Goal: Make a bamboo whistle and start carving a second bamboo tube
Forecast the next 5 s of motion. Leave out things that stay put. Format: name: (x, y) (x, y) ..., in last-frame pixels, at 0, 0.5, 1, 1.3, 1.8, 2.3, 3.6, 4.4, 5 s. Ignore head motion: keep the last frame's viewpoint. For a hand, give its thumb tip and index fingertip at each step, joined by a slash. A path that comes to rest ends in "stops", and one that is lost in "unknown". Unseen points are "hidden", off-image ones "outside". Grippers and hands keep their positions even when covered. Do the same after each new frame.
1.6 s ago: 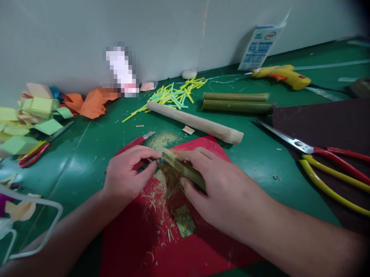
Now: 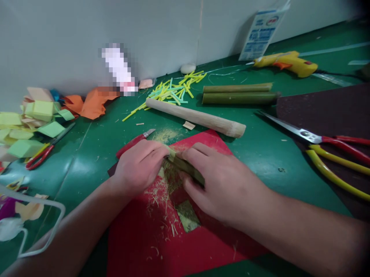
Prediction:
pale carved bamboo whistle: (186, 167) (183, 168) (179, 167) (178, 169) (178, 168) (178, 168) (183, 167) stops
left hand: (164, 156)/(170, 156) (157, 158)/(164, 154) (158, 160)/(163, 155) (163, 160)/(167, 158) (165, 161)/(168, 163) (163, 160)/(168, 162) (153, 147)/(153, 148) (157, 150)/(152, 145) (158, 156)/(163, 147)
right hand: (187, 171)/(181, 166) (188, 178)/(180, 168) (187, 182)/(175, 167) (185, 182)/(178, 175) (186, 186)/(176, 174) (186, 185)/(178, 175) (188, 174)/(180, 163) (188, 176)/(179, 162) (187, 177)/(181, 169)

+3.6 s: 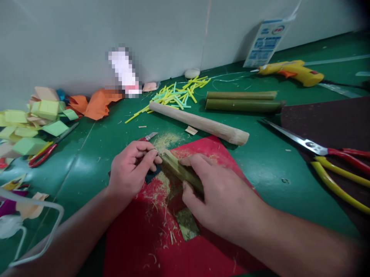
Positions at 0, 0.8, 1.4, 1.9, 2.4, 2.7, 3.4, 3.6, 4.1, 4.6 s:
left hand: (154, 152)/(154, 152) (158, 155)/(154, 149) (159, 160)/(164, 151) (158, 160)/(162, 156) (162, 163)/(166, 157) (163, 162)/(166, 159) (165, 163)/(167, 159) (164, 164)/(169, 159) (161, 164)/(168, 163) (162, 165)/(169, 164)
right hand: (188, 181)/(181, 169) (188, 183)/(180, 167) (188, 183)/(182, 174) (187, 183)/(180, 170) (186, 185)/(179, 173) (185, 185)/(179, 174) (186, 187)/(180, 177) (185, 187)/(180, 177) (186, 186)/(179, 176) (187, 187)/(182, 178)

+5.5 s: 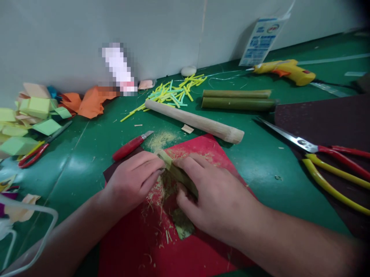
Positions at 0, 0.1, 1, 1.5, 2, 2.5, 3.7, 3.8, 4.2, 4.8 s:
pale carved bamboo whistle: (180, 173) (181, 172) (180, 172) (181, 172) (185, 175) (186, 177) (185, 180) stops
left hand: (159, 166)/(164, 165) (157, 165)/(163, 163) (163, 164)/(165, 165) (165, 168)/(167, 170) (166, 170)/(168, 172) (169, 171)/(171, 173) (159, 169)/(165, 168) (161, 168)/(165, 169) (166, 172)/(167, 179) (167, 173)/(167, 181)
right hand: (184, 185)/(177, 174) (184, 182)/(177, 170) (182, 183)/(174, 168) (182, 184)/(176, 173) (195, 190)/(191, 180) (193, 189)/(194, 185) stops

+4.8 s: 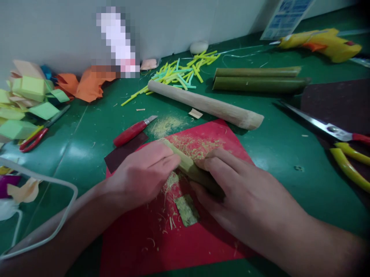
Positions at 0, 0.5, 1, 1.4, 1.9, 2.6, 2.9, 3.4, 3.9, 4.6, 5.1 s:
pale carved bamboo whistle: (191, 167) (193, 166) (197, 168) (198, 169) (194, 167) (193, 158) (198, 157) (189, 153) (186, 147) (186, 149) (180, 149)
left hand: (172, 160)/(171, 168) (173, 154)/(175, 158) (182, 162)/(179, 173) (184, 164)/(182, 173) (180, 164)/(179, 174) (180, 171)/(176, 178) (150, 143)/(157, 141) (157, 144)/(150, 136) (154, 143)/(150, 129) (158, 149)/(154, 132) (156, 143)/(150, 131)
right hand: (199, 179)/(199, 175) (199, 177)/(200, 172) (199, 178)/(205, 178) (200, 178)/(205, 176) (200, 178)/(201, 174) (205, 173)/(207, 172) (210, 169)/(207, 164) (211, 156)/(195, 154) (214, 159)/(208, 139) (209, 157)/(204, 142) (204, 162)/(202, 143)

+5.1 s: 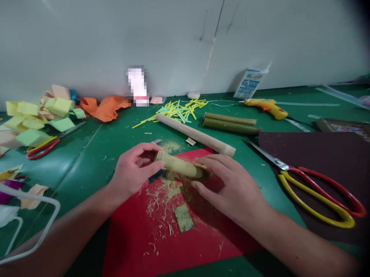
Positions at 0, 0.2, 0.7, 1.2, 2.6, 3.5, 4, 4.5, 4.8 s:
pale carved bamboo whistle: (181, 167) (178, 165) (161, 161) (159, 167) (147, 168) (172, 134) (169, 136) stops
dark green bamboo tube: (231, 127) (231, 127) (231, 127) (231, 127) (231, 127) (229, 126) (221, 118) (185, 184) (184, 185)
red-handled carving knife: (153, 143) (153, 143) (153, 143) (153, 143) (153, 143) (153, 143) (153, 143) (153, 143) (141, 151)
left hand: (165, 161)/(160, 152) (160, 151)/(155, 155) (148, 153)/(144, 138) (158, 162)/(152, 150) (139, 151)/(138, 146) (154, 125)/(154, 127) (153, 130)/(152, 132) (146, 147)/(143, 144) (142, 156)/(144, 151)
right hand: (197, 179)/(196, 164) (198, 179)/(195, 165) (195, 182)/(186, 164) (200, 178)/(191, 162) (201, 177)/(194, 162) (230, 131)/(229, 126) (228, 125)/(228, 115) (199, 191)/(195, 183) (196, 193)/(193, 182)

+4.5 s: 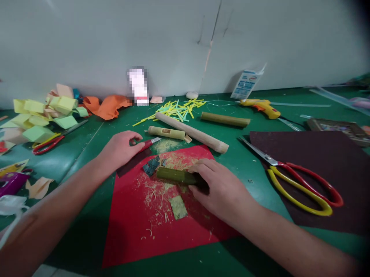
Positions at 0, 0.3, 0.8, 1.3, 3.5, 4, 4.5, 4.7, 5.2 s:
dark green bamboo tube: (181, 177) (180, 177) (180, 179) (180, 177) (178, 162) (178, 162) (179, 158) (179, 158) (174, 167)
red-handled carving knife: (144, 146) (141, 146) (137, 148) (151, 150) (151, 146) (150, 146) (151, 146) (150, 145) (147, 146)
left hand: (145, 143)/(143, 141) (141, 152)/(143, 147) (136, 145)/(143, 137) (140, 127)/(141, 123) (133, 133)/(141, 137) (130, 131)/(139, 134) (132, 132)/(141, 135) (130, 132)/(138, 135) (125, 129)/(137, 133)
right hand: (194, 183)/(190, 176) (191, 185)/(188, 175) (189, 187)/(190, 177) (191, 179)/(189, 174) (195, 167)/(190, 160) (197, 166)/(188, 159) (197, 164)/(190, 151) (198, 164)/(190, 152) (197, 172)/(187, 160)

